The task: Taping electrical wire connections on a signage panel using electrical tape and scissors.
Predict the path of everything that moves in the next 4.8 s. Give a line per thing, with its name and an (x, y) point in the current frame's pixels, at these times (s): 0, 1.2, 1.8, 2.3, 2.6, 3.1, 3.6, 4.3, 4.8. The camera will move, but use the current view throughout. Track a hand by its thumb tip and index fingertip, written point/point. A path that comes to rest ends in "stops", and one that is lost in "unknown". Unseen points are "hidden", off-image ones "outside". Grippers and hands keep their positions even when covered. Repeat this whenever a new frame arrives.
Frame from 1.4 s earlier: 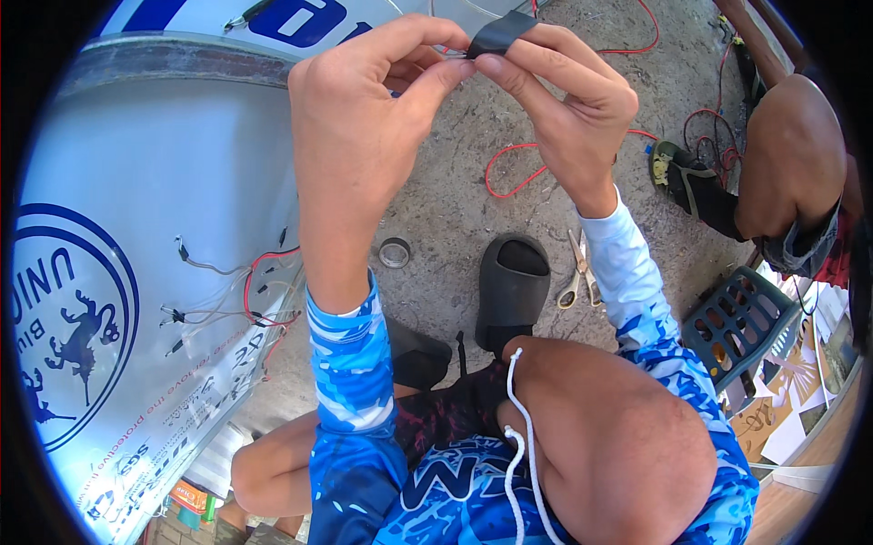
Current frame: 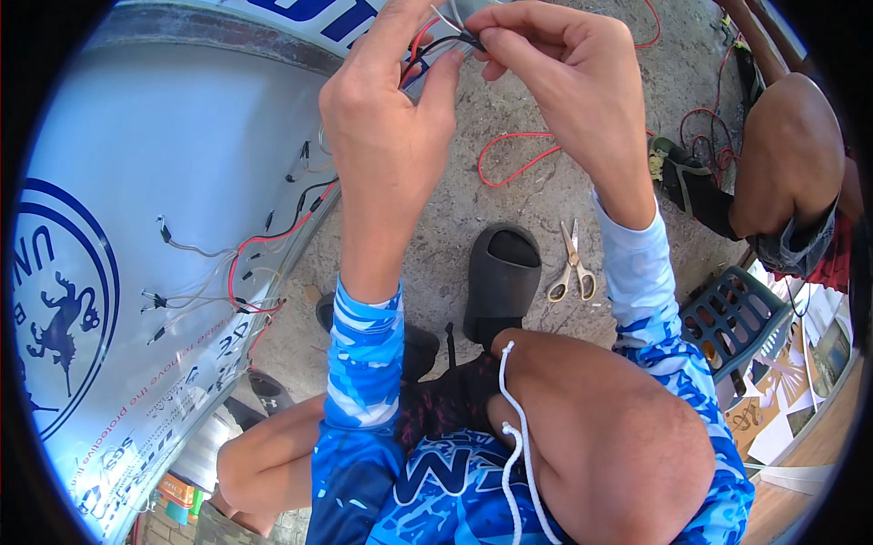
red and black wire harness: (426, 48) (418, 39) (428, 44) (421, 44) (417, 45) (402, 49) (398, 49) (405, 48) (417, 48)
strip of black electrical tape: (477, 42) (457, 46) (463, 50) (452, 54) (452, 50) (438, 59) (430, 62) (432, 60) (448, 58)
left hand: (444, 53)/outside (439, 61)/(414, 50) (446, 77)/(420, 73) (451, 71)/(423, 69) (440, 79)/(412, 70) (441, 94)/(417, 84) (434, 92)/(411, 84) (425, 96)/(399, 88) (454, 81)/(435, 91)
right hand: (501, 35)/(482, 32) (466, 58)/(469, 36) (476, 18)/(494, 16) (451, 35)/(464, 36) (446, 33)/(461, 35) (431, 16)/(447, 31) (426, 35)/(430, 38) (429, 32)/(426, 42) (474, 64)/(459, 36)

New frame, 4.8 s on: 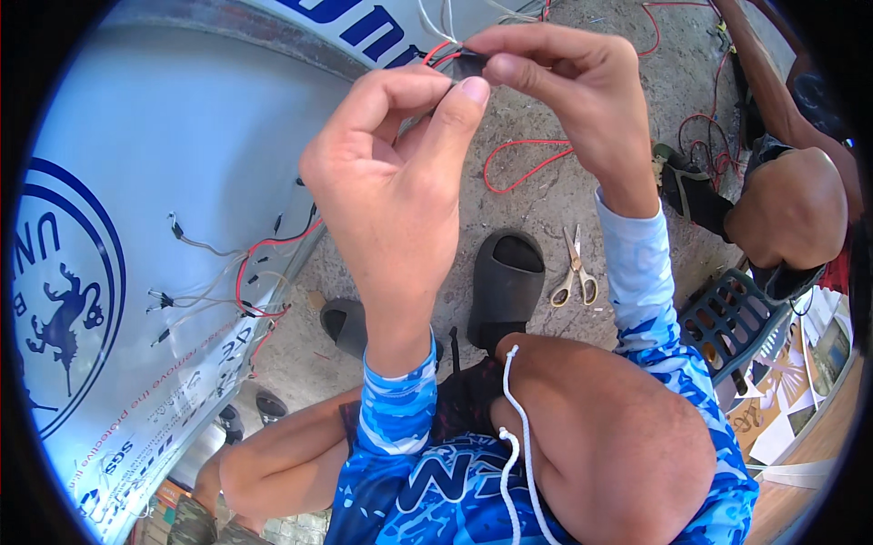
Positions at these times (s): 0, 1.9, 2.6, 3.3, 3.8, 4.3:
red and black wire harness: (435, 53) (421, 54) (404, 47) (406, 43) (423, 51) (408, 66)
strip of black electrical tape: (468, 64) (488, 31) (472, 38) (471, 59) (479, 61) (454, 68)
left hand: (477, 86)/(457, 94) (457, 40)/(460, 27) (431, 44)/(433, 24) (423, 62)/(435, 29) (446, 83)/(452, 62) (449, 79)/(412, 53)
right hand: (490, 71)/(475, 43) (497, 46)/(494, 33) (485, 28)/(463, 40) (469, 47)/(481, 58) (476, 36)/(481, 51) (454, 40)/(464, 50)

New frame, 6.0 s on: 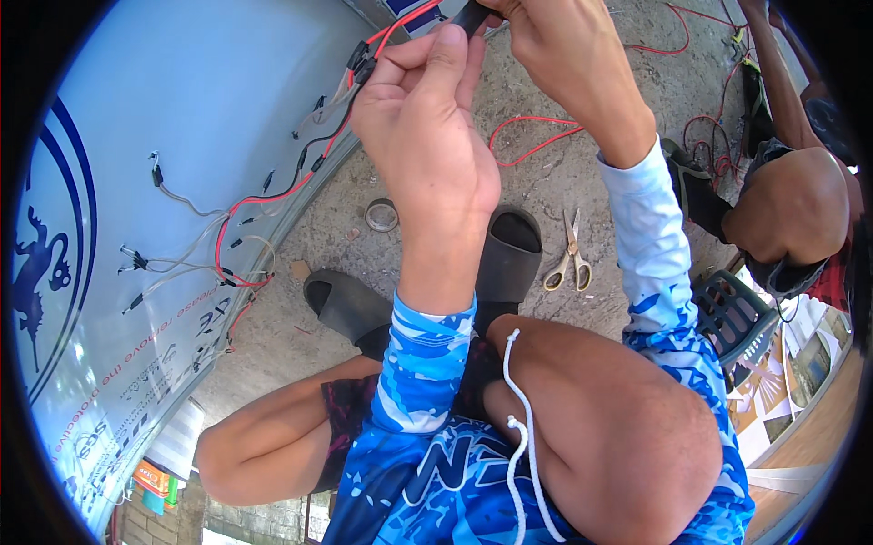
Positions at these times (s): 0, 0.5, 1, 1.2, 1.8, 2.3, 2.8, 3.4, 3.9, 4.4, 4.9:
red and black wire harness: (402, 20) (375, 10) (390, 8) (392, 8) (450, 1) (343, 144) (445, 20) (422, 11) (412, 4) (402, 9) (405, 15)
strip of black electrical tape: (471, 16) (453, 16) (453, 22) (450, 19) (505, 20) (516, 9) (525, 0) (512, 9) (504, 3) (484, 6) (474, 12)
left hand: (448, 30)/(443, 34) (428, 25)/(422, 28) (437, 36)/(430, 37) (429, 37)/(417, 37) (486, 30)/(478, 24) outside/(557, 12) (505, 19)/(509, 6) outside outside (453, 10)/outside (467, 22)/(468, 14)
right hand: outside (472, 3)/(486, 10) (472, 3)/(471, 7) outside/(466, 5) (506, 28)/outside (512, 13)/(517, 2) outside/(528, 25) outside (520, 19)/outside outside/(506, 12) outside

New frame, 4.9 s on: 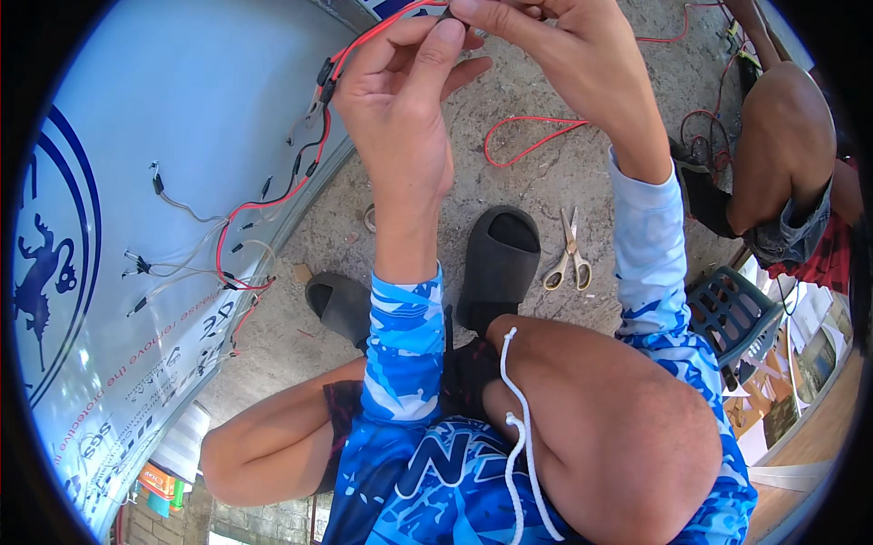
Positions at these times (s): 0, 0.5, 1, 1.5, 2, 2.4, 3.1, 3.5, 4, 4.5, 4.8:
red and black wire harness: (386, 22) (392, 18) (353, 13) (332, 76) (326, 94) (321, 118) (311, 130) (306, 138) (307, 147) (316, 130) (425, 24)
strip of black electrical tape: (453, 15) (464, 14) (447, 2) (479, 2) (480, 8) (474, 6) (464, 4) hidden hidden hidden outside
left hand: (448, 25)/(448, 17) (446, 22)/(450, 16) (439, 4)/(451, 6) outside outside/(421, 4) outside outside outside outside outside (509, 183)/(505, 155)
right hand: outside/(469, 1) (477, 21)/outside (458, 17)/(475, 2) outside outside/(443, 3) outside outside outside outside outside/(458, 13) outside

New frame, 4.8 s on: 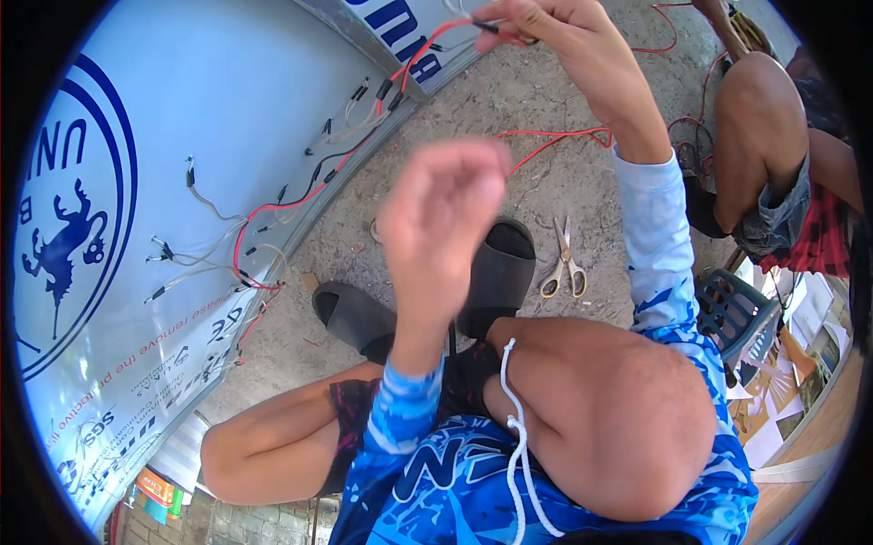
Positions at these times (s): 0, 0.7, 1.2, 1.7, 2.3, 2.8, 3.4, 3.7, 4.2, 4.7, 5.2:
red and black wire harness: (420, 50) (443, 41) (397, 89) (414, 69) (462, 50) (427, 54) (432, 53) (431, 49) (453, 62) (447, 58) (430, 59)
strip of black electrical tape: (486, 26) (494, 28) hidden hidden (511, 30) (477, 32) (484, 42) (484, 38) (509, 38) (502, 36) (498, 36)
strip of black electrical tape: hidden hidden hidden hidden (360, 359) (446, 80) (463, 46) (472, 28) (469, 31) (487, 25) (484, 23)
left hand: (491, 182)/(488, 159) (470, 467)/(456, 384) (491, 436)/(465, 406) (482, 489)/(465, 485) (356, 424)/(336, 405) (470, 85)/(440, 103) (459, 27)/(461, 8) (447, 29)/(455, 10) (452, 36)/(439, 29) (478, 39)/(472, 33) (456, 36)/(457, 27)
right hand: outside/(479, 22) (497, 23)/(499, 18) (480, 28)/(480, 15) (473, 27)/(477, 7) (470, 31)/(466, 17) (457, 38)/(462, 22) (479, 23)/(472, 5) (478, 11)/outside (487, 19)/(488, 16) (489, 24)/outside (488, 30)/outside

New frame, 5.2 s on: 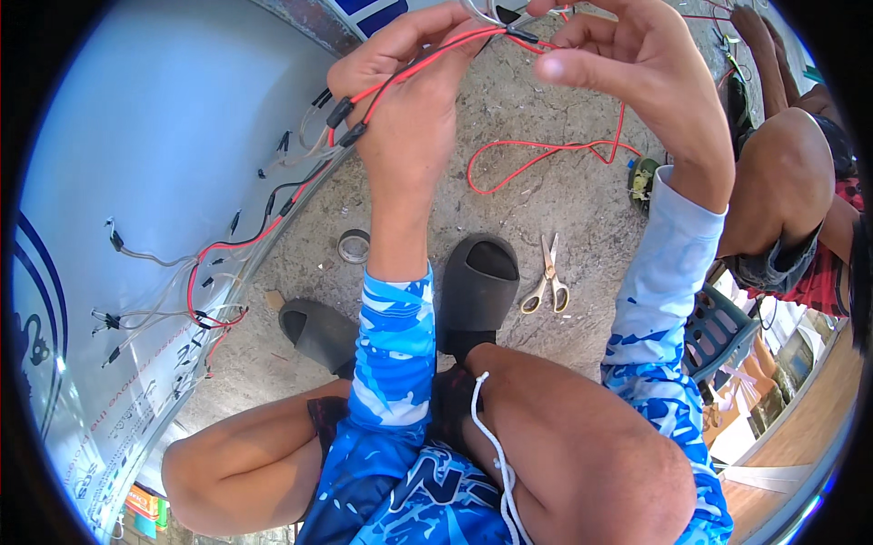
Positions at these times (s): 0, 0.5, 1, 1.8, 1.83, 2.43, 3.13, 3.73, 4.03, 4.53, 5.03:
red and black wire harness: (430, 57) (427, 51) (430, 52) (415, 50) (412, 48) (411, 38) (388, 42) (407, 14) (402, 9) (377, 12) (381, 17)
strip of black electrical tape: (522, 35) (529, 20) (530, 22) (525, 16) (523, 15) (527, 24) (504, 35) (523, 26) (517, 16) (510, 13) (514, 8)
strip of black electrical tape: (506, 16) (500, 12) (499, 17) (489, 20) (489, 25) (493, 31) (466, 69) (483, 59) (479, 51) (473, 49) (498, 33)
left hand: (467, 28)/(469, 16) (478, 18)/(483, 2) (471, 27)/(475, 12) (453, 25)/(465, 13) (448, 26)/(457, 12) (460, 24)/(459, 21) (445, 25)/(452, 8) (455, 15)/outside (450, 9)/outside outside outside
right hand: (524, 31)/outside (528, 25)/outside (520, 25)/(522, 6) (524, 24)/(515, 4) (523, 22)/(516, 2) (531, 45)/(524, 12) (491, 44)/(509, 2) (541, 40)/(523, 9) (525, 36)/(518, 7) (499, 44)/(512, 1) (521, 26)/outside

